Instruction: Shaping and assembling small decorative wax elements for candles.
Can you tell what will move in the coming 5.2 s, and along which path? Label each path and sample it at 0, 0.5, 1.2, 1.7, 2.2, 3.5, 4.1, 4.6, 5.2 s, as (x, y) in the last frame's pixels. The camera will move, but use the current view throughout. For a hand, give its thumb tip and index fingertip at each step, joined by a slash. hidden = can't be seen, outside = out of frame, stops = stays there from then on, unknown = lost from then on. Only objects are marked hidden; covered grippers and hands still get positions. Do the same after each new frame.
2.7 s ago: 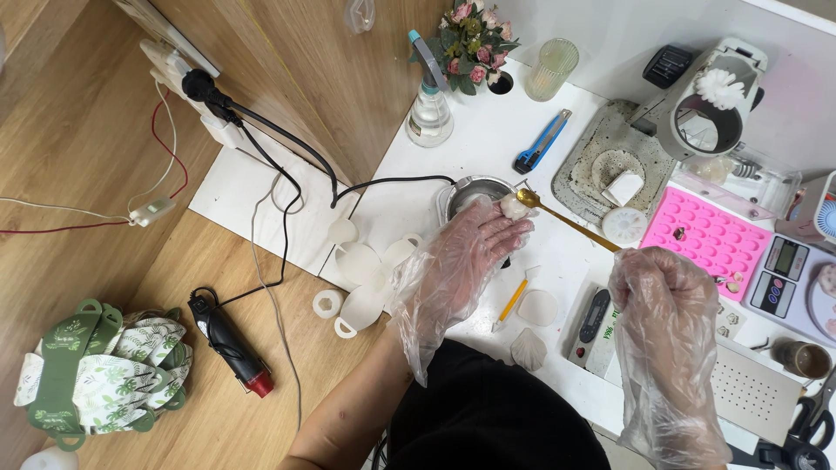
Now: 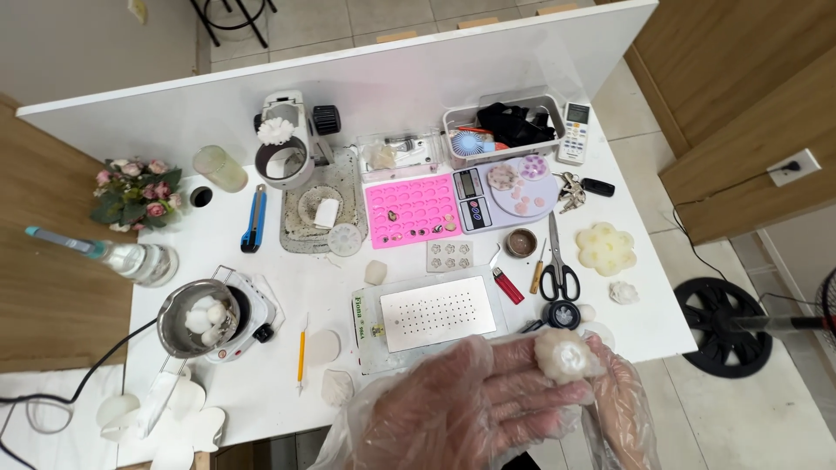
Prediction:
long gold spoon: hidden hidden (281, 307) (281, 307) (281, 307) (276, 304) (271, 302) (240, 315) (236, 318)
white wax flower bud: (563, 355) (533, 344) (134, 377) (6, 381) (11, 398) outside (73, 324) (73, 334) (70, 334)
left hand: (461, 356)/(550, 367) (429, 347)/(519, 333) (11, 433)/(169, 353) outside/(51, 364) outside/(68, 379) outside (1, 340)/(96, 320) (1, 352)/(96, 330) outside/(95, 331)

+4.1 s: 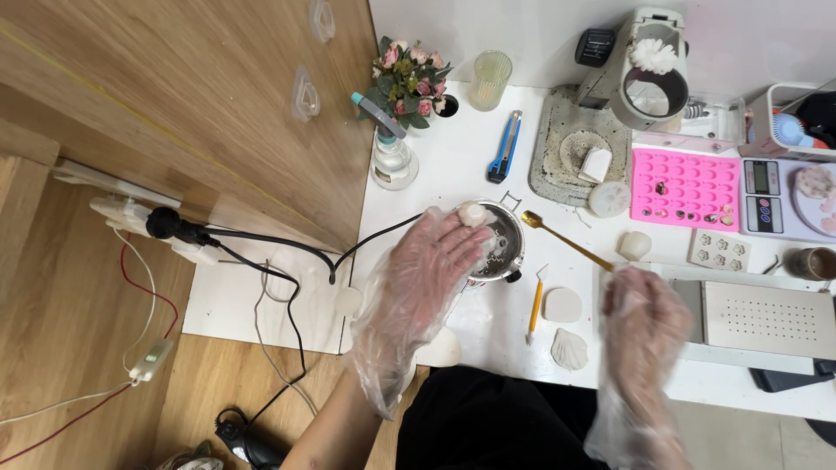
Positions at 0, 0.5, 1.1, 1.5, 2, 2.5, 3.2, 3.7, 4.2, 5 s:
long gold spoon: (571, 244) (559, 250) (565, 252) (560, 251) (561, 250) (566, 248) (599, 236) (585, 247) (584, 244) (579, 259)
white wax flower bud: (472, 214) (494, 226) (495, 226) (498, 228) (500, 229) stops
left hand: (427, 211)/(468, 215) (444, 224)/(487, 227) (446, 224)/(489, 227) (449, 225)/(490, 230) (451, 226)/(491, 230) (453, 226)/(496, 229) stops
right hand: (627, 271)/(608, 278) (630, 281)/(612, 288) (634, 284)/(617, 292) (627, 283)/(614, 290) (628, 282)/(615, 289) (631, 281)/(618, 281) (680, 273)/(651, 291) (666, 282)/(641, 298) (664, 280)/(638, 298) (662, 289)/(641, 305)

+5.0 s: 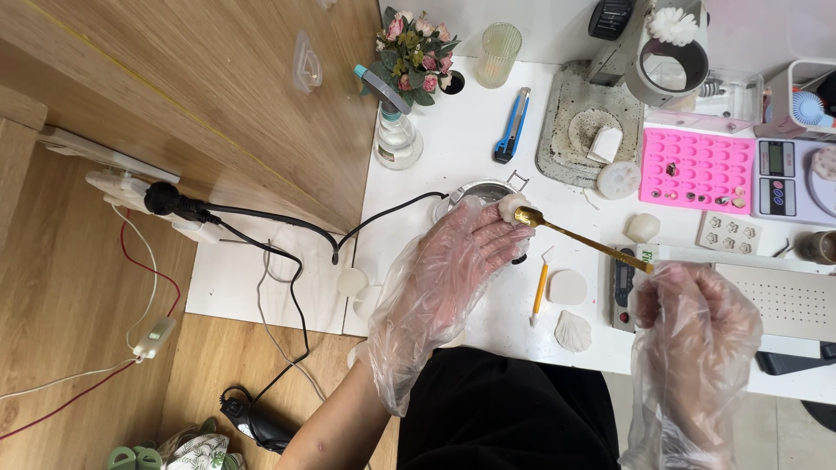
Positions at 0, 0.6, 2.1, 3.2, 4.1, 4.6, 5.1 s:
long gold spoon: (585, 240) (592, 239) (590, 245) (578, 229) hidden hidden (527, 237)
white wax flower bud: (513, 208) (510, 210) (513, 209) (522, 211) (647, 279) (679, 298) (680, 284)
left hand: (461, 202)/(507, 210) (460, 204)/(508, 210) (461, 203)/(509, 211) (464, 208)/(511, 207) (605, 286)/(645, 270) (619, 304)/(679, 281) (635, 260)/(655, 257)
right hand: (675, 270)/(652, 286) (680, 276)/(655, 291) (673, 288)/(655, 300) (632, 248)/(612, 268) (556, 297)/(552, 292) unknown

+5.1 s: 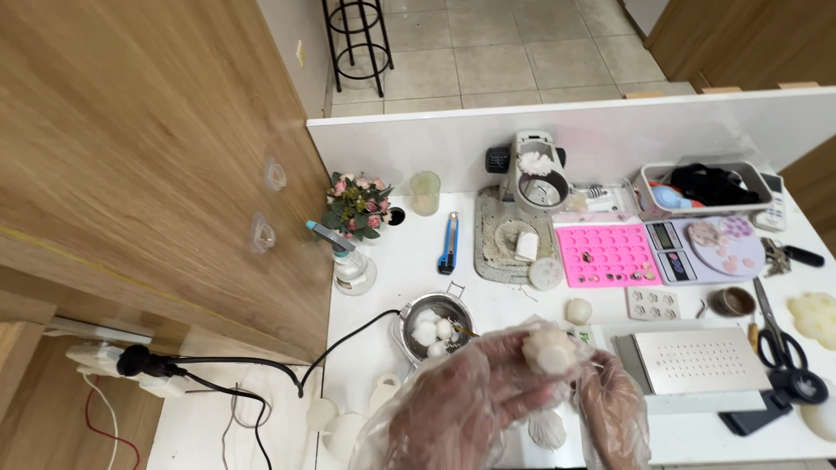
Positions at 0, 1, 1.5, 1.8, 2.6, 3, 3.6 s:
white wax flower bud: (550, 351) (629, 422) outside (601, 303) (534, 282) (544, 293) (558, 322)
right hand: (583, 376)/(586, 375) (640, 402)/(634, 409) (649, 398)/(642, 404) (656, 380)/(641, 392) (724, 334)/(690, 325) outside outside/(603, 428)

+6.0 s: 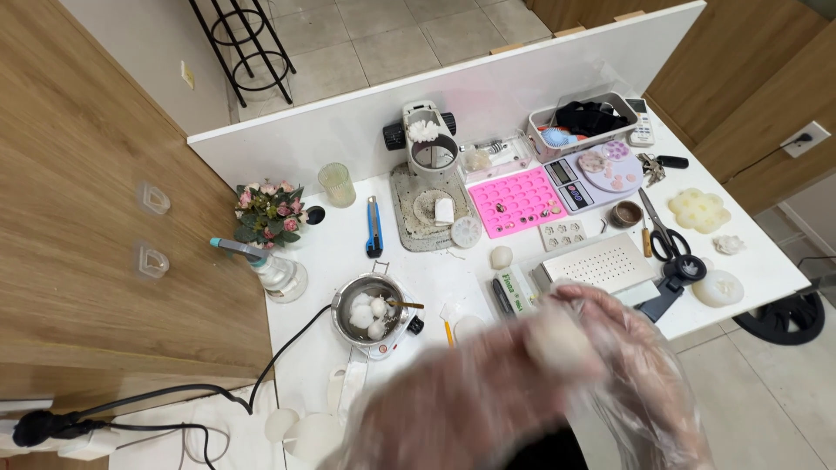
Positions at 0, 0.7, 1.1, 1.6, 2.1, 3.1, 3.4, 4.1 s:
white wax flower bud: (558, 342) (531, 290) (597, 300) (594, 295) (590, 269) stops
left hand: (449, 410)/(537, 385) (486, 277)/(534, 278) (563, 297)/(591, 290) (543, 286)/(592, 290) (575, 261)/(592, 259) (586, 278)/(592, 242) (502, 282)/(488, 264) (446, 277)/(450, 274)
right hand: (581, 308)/(556, 291) (613, 308)/(576, 303) (645, 314)/(629, 279) (679, 286)/(621, 265) (759, 348)/(694, 321) (776, 387)/(721, 370) (757, 375)/(710, 362) (674, 323)/(674, 314)

